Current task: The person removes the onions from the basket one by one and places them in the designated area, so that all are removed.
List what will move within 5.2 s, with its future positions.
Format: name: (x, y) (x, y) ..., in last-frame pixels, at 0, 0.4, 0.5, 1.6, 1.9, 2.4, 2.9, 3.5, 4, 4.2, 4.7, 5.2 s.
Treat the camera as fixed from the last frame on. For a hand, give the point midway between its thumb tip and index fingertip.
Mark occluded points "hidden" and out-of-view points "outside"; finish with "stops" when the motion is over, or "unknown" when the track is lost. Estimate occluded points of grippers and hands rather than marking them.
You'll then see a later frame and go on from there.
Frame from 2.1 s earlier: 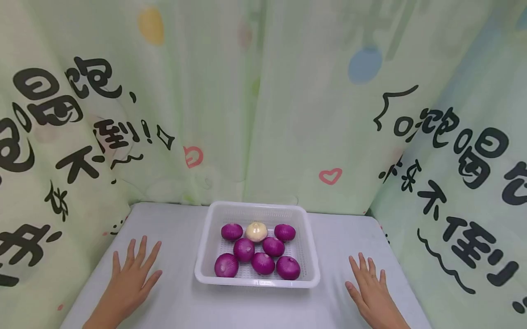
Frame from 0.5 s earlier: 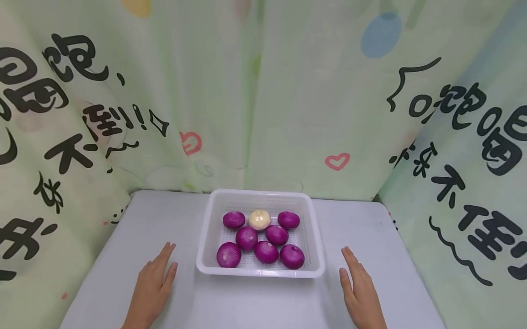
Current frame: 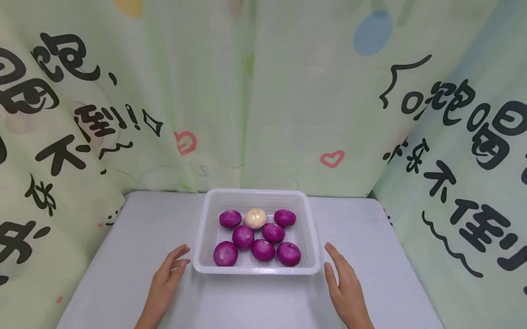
left hand: (196, 250) (203, 252) (203, 252) (207, 247) stops
right hand: (331, 251) (321, 250) (320, 249) (291, 236) (286, 233) (281, 231) (279, 231) (279, 231) (278, 231) (278, 230) (280, 228) (283, 221)

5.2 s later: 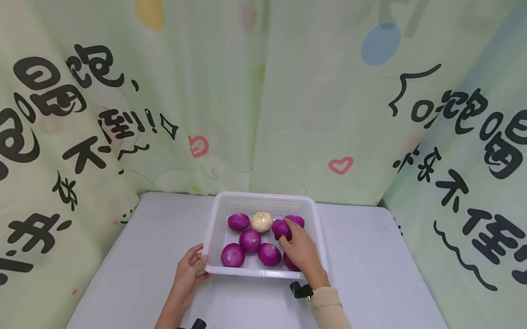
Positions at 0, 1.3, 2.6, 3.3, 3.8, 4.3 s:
purple onion: (282, 229) (296, 215) (333, 222) (341, 232) (346, 237) (350, 243)
right hand: (291, 226) (308, 212) (344, 221) (351, 231) (355, 235) (360, 241)

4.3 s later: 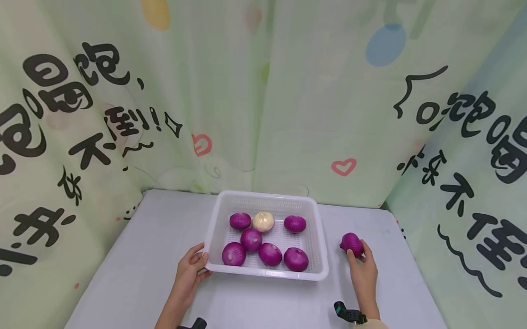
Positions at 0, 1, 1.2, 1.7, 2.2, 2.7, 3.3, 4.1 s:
purple onion: (352, 245) (350, 248) (343, 246) stops
right hand: (362, 243) (358, 248) (358, 248) (356, 247) (351, 244) (333, 241) (314, 251) (306, 256)

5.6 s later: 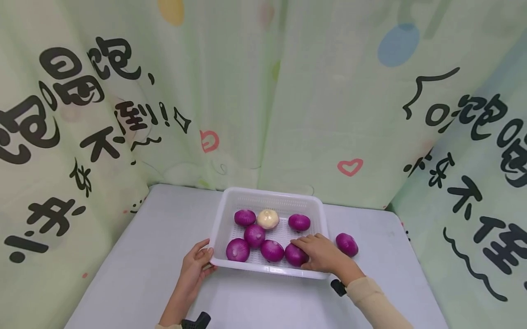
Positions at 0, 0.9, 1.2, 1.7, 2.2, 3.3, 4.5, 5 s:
purple onion: (296, 253) (298, 236) (304, 232) (318, 230) (334, 231) (368, 255) (367, 266) (365, 266)
right hand: (302, 253) (307, 237) (312, 233) (325, 230) (342, 232) (377, 252) (375, 264) (371, 265)

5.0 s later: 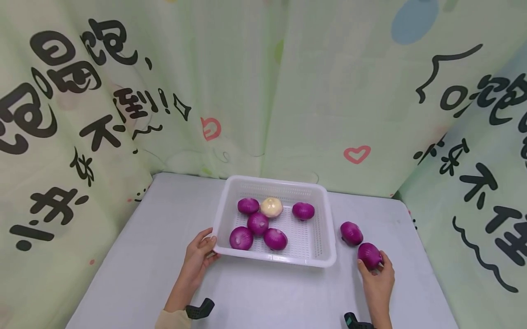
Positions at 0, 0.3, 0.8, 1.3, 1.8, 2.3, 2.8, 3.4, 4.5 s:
right hand: (376, 255) (375, 254) (371, 253) (375, 252) (371, 246) (347, 238) (315, 233) (292, 229) (281, 235)

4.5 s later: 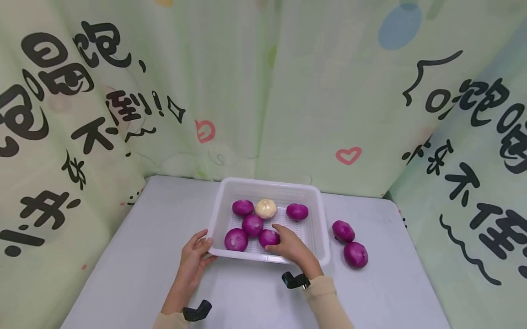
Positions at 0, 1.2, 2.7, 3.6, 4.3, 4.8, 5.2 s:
purple onion: (269, 239) (272, 236) (286, 215) (310, 218) (343, 226) (369, 228) (378, 231)
right hand: (276, 235) (277, 231) (296, 208) (321, 211) (353, 221) (379, 224) (384, 226)

